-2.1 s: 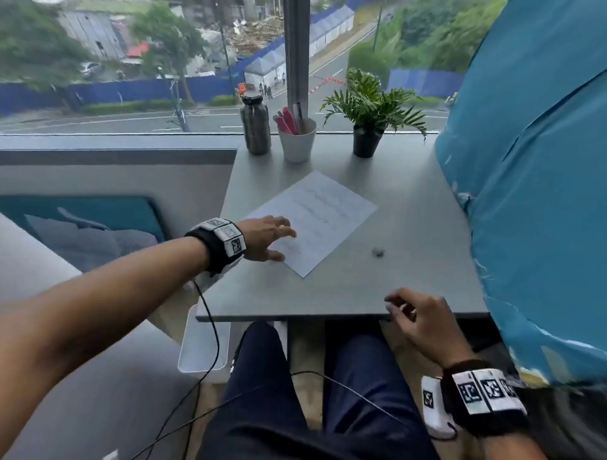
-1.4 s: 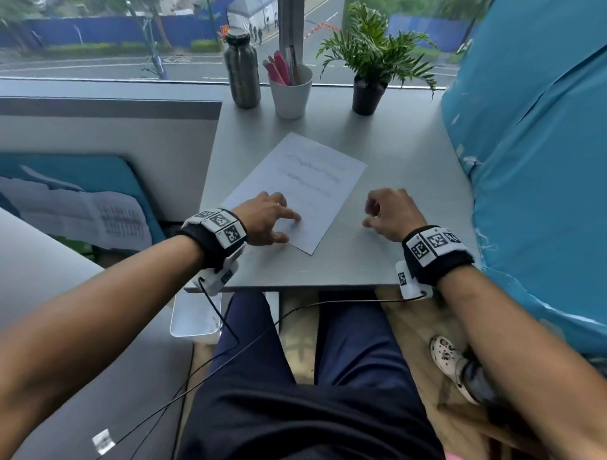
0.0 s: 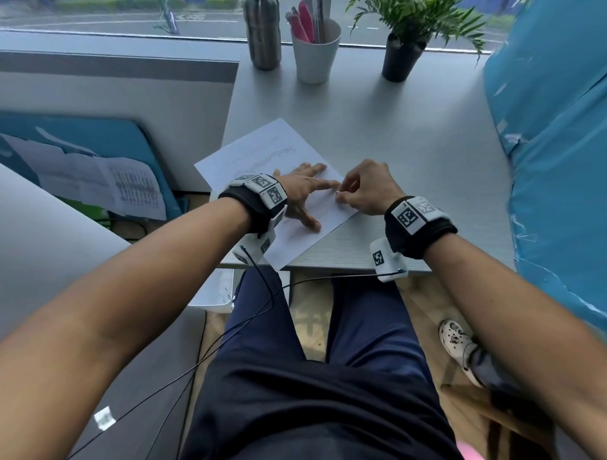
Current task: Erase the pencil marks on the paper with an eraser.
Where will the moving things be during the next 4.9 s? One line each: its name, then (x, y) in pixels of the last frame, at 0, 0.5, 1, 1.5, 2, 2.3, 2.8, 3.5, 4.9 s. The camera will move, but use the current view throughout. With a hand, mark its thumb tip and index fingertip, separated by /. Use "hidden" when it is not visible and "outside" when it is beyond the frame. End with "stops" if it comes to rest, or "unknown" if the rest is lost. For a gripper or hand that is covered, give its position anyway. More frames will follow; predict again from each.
left hand: (319, 231)/(337, 181) (322, 230)/(338, 179) (323, 231)/(338, 180) (323, 231)/(338, 180) (325, 231)/(339, 179) (327, 231)/(339, 179) (323, 237)/(339, 178) (322, 239)/(339, 176) (326, 242)/(340, 175)
right hand: (339, 194)/(341, 192) (339, 197)/(340, 196) (342, 197)/(342, 196) (342, 195)/(344, 194) (342, 195)/(344, 194) (333, 207)/(333, 204) (345, 196)/(346, 194) (335, 204)/(336, 201) (331, 216)/(332, 215)

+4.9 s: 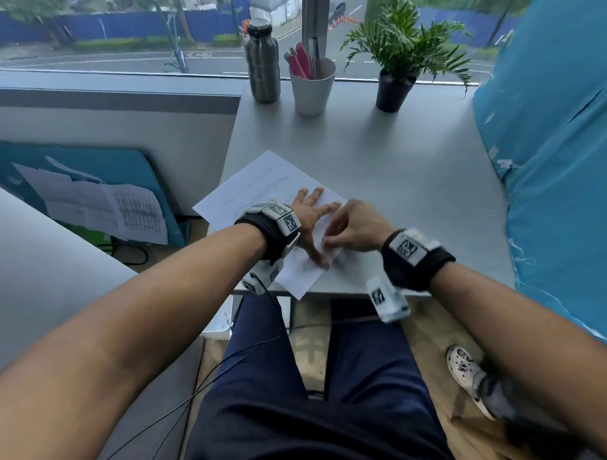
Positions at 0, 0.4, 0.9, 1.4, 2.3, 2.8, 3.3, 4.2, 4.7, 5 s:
small grey eraser: hidden hidden hidden hidden (335, 216) (336, 218) (337, 221) (314, 218) (297, 244) (295, 244)
left hand: (324, 268)/(337, 201) (328, 264)/(338, 198) (308, 279)/(329, 208) (305, 281)/(330, 209) (305, 284)/(330, 207) (307, 284)/(331, 204) (305, 284)/(332, 205) (291, 270)/(316, 197) stops
right hand: (328, 242)/(330, 241) (346, 215)/(348, 213) (326, 244)/(326, 244) (334, 218)/(336, 216) (337, 217)/(339, 215) (328, 242)/(330, 240) (336, 224)/(338, 219) (315, 218)/(318, 216) (302, 247)/(303, 249) (300, 246)/(299, 245)

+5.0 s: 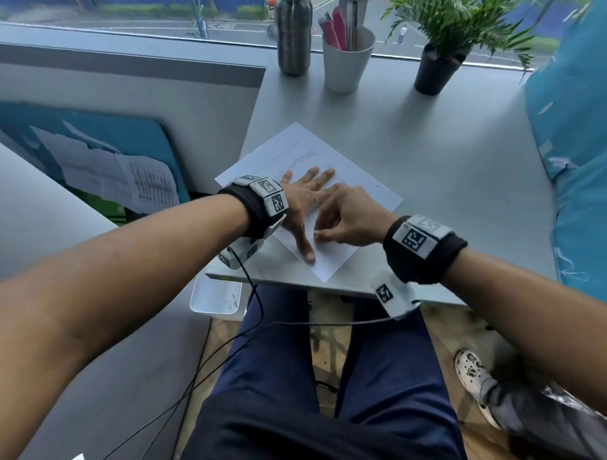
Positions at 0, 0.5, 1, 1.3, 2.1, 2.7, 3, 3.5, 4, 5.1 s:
small grey eraser: (316, 233) hidden hidden hidden hidden (345, 195) (352, 188) (341, 204) (362, 182) (356, 187)
left hand: (310, 264)/(340, 181) (312, 262)/(341, 181) (311, 262)/(340, 179) (312, 261)/(342, 179) (313, 262)/(343, 181) (313, 262)/(344, 178) (313, 262)/(345, 177) (313, 262)/(345, 176) (338, 236)/(355, 177) (335, 235)/(355, 169)
right hand: (321, 236)/(321, 234) (326, 225)/(327, 224) (331, 217)/(333, 215) (331, 217)/(334, 216) (337, 205)/(340, 204) (346, 197)/(349, 195) (353, 189)/(355, 187) (344, 207)/(347, 204) (360, 190)/(363, 183) (357, 189)/(359, 188)

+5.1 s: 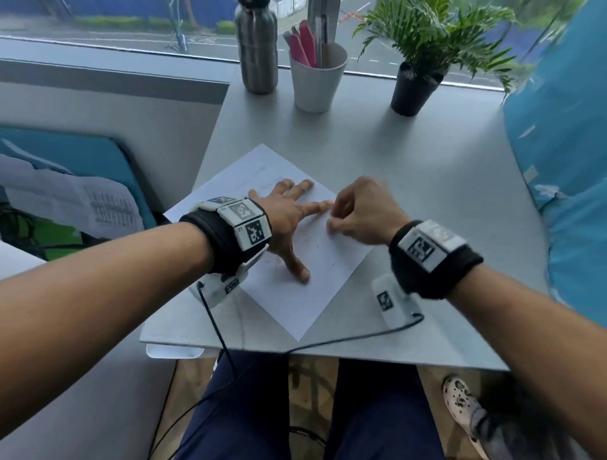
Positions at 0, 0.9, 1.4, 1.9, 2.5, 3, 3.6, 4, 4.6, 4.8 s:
small grey eraser: (330, 223) (345, 207) (347, 205) (332, 213) (326, 208) (323, 206) hidden hidden (326, 200) (310, 229)
left hand: (307, 281)/(329, 200) (326, 263)/(334, 197) (327, 263)/(335, 196) (329, 263)/(333, 193) (328, 263)/(325, 186) (327, 264)/(319, 181) (327, 266)/(318, 181) (327, 264)/(312, 178) stops
right hand: (331, 225)/(333, 224) (343, 210)/(346, 209) (345, 207)/(348, 205) (334, 215)/(338, 215) (329, 210)/(332, 211) (327, 210)/(329, 212) (317, 213)/(321, 216) (317, 205)/(321, 203) (327, 203)/(329, 202) (315, 230)/(318, 230)

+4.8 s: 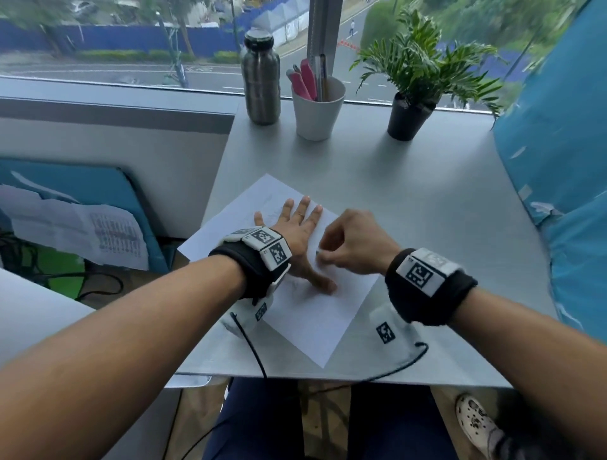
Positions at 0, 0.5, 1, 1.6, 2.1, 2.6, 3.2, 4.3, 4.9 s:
small grey eraser: (319, 253) (333, 236) (331, 234) (308, 268) (328, 228) (307, 263) (320, 233) (320, 246) (364, 226)
left hand: (336, 289)/(317, 204) (308, 301)/(327, 215) (289, 307)/(318, 217) (289, 307)/(317, 216) (290, 308)/(317, 217) (291, 308)/(316, 216) (291, 309)/(317, 216) (289, 313)/(319, 217) (286, 307)/(320, 219)
right hand: (323, 254)/(326, 254) (336, 238)/(338, 237) (331, 235)/(331, 234) (315, 271)/(318, 272) (328, 230)/(331, 227) (314, 266)/(314, 265) (320, 236)/(322, 231) (321, 250)/(323, 246) (363, 231)/(367, 231)

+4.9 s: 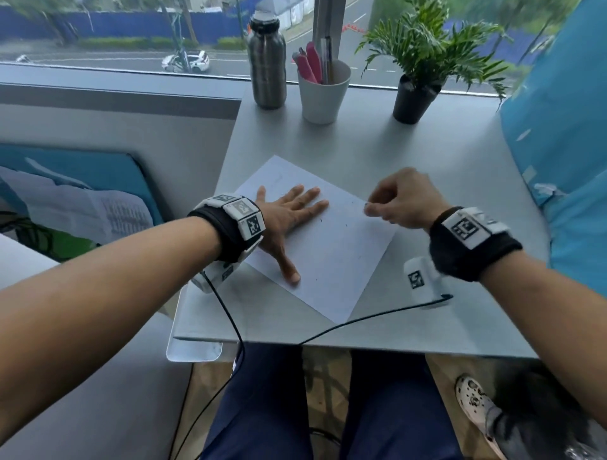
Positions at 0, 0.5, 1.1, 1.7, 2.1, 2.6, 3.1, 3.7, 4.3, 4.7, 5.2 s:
small grey eraser: (367, 207) (377, 221) (377, 221) (362, 244) (377, 223) (377, 223) (376, 222) (327, 192) (324, 196) (326, 199) (316, 212)
left hand: (293, 283)/(325, 201) (324, 329)/(358, 291) (350, 270)/(365, 224) (351, 281)/(359, 207) (349, 281)/(360, 208) (344, 263)/(353, 210) (302, 243)/(314, 173) (309, 252)/(316, 181) stops
right hand: (367, 212)/(370, 211) (377, 225)/(377, 222) (376, 225)/(377, 222) (364, 245)/(365, 242) (377, 225)/(379, 228) (379, 227)/(380, 225) (377, 225)/(378, 223) (326, 193)/(329, 193) (325, 198)/(328, 198) (328, 200)/(330, 199) (318, 213)/(321, 212)

